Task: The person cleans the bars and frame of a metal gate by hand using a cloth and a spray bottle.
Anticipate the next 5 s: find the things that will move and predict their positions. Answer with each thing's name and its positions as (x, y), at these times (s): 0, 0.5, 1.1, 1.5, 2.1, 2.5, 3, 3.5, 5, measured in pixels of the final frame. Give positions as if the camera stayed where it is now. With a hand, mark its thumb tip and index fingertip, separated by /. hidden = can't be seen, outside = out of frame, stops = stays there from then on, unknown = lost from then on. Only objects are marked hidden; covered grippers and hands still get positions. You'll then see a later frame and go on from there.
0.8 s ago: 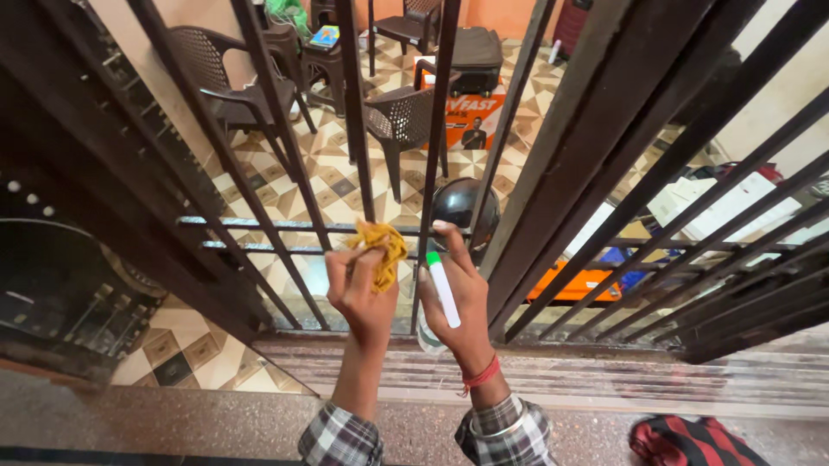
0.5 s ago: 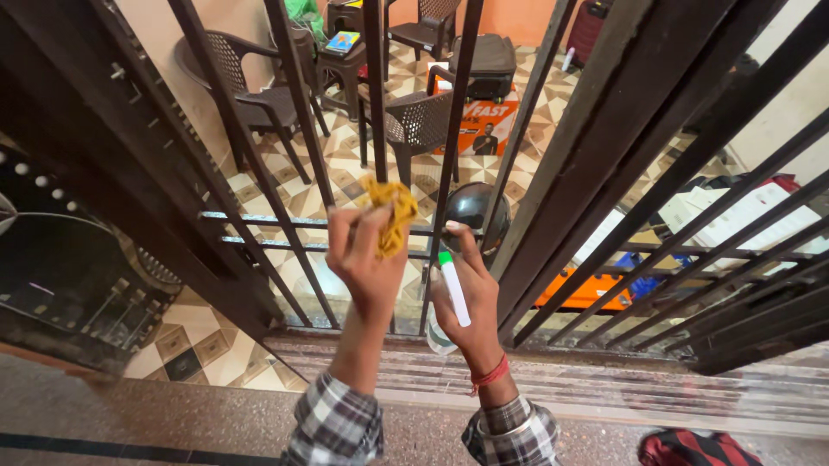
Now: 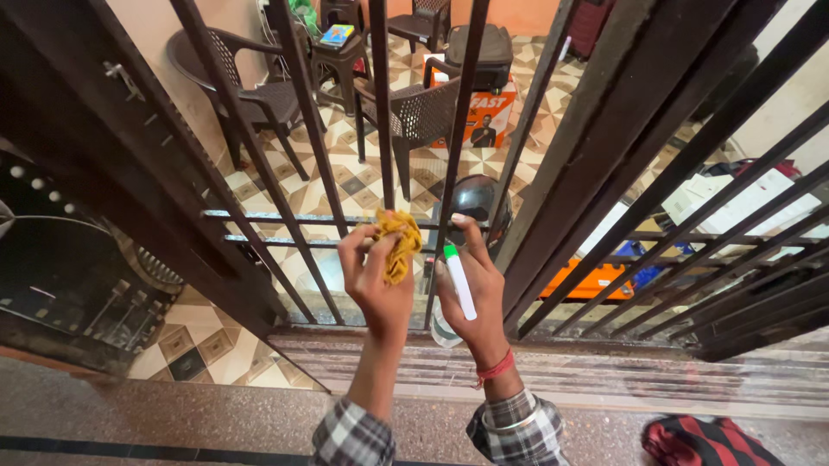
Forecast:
crumpled yellow cloth: (396, 241) (403, 236) (385, 220) (382, 185) (395, 235) (402, 209) (406, 247) (406, 261) (403, 265)
left hand: (406, 244)/(393, 234) (412, 254)/(395, 235) (396, 233)/(379, 236) (398, 196)/(375, 196) (412, 257)/(398, 240) (394, 220)/(394, 216) (417, 254)/(401, 250) (417, 265)/(400, 261) (415, 272)/(399, 262)

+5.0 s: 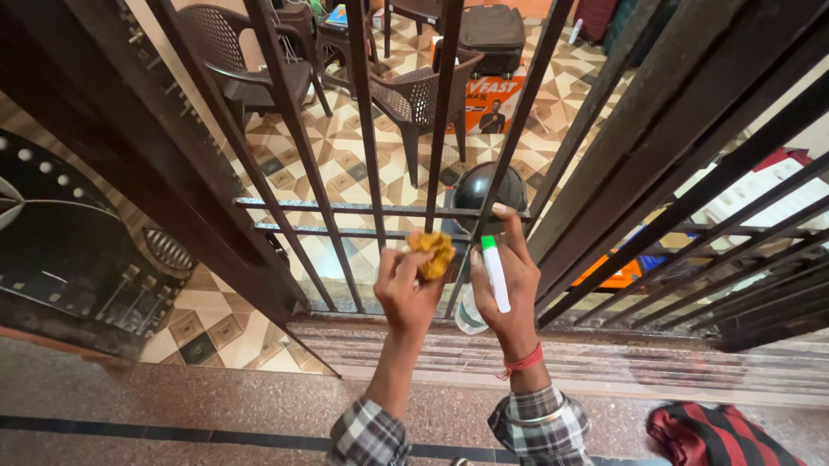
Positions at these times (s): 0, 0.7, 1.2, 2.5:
crumpled yellow cloth: (431, 254) (431, 244) (430, 272) (415, 280)
left hand: (443, 261)/(428, 251) (444, 251)/(431, 246) (438, 275)/(428, 272) (430, 284)/(413, 271)

